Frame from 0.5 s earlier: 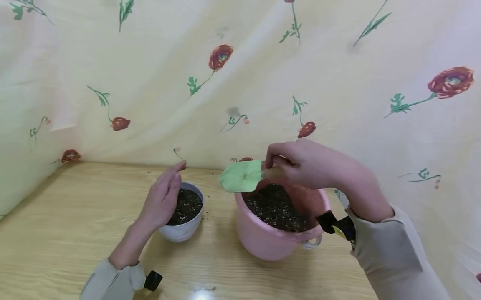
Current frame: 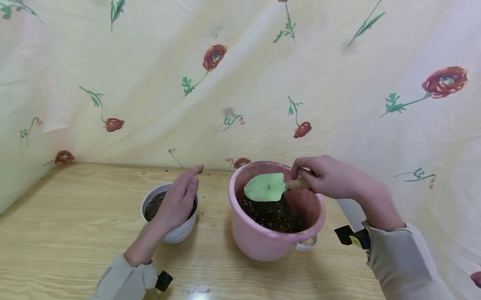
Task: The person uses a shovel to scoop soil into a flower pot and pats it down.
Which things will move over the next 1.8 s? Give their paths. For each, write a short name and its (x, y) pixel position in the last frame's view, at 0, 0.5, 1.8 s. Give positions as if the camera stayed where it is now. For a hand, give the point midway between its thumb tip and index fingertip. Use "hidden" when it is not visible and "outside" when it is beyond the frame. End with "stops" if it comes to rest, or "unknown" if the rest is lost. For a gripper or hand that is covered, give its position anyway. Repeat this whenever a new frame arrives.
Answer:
green trowel with wooden handle: (283, 187) (272, 200) (271, 204)
left hand: (208, 171) (228, 176) (244, 180)
right hand: (305, 178) (292, 191) (287, 199)

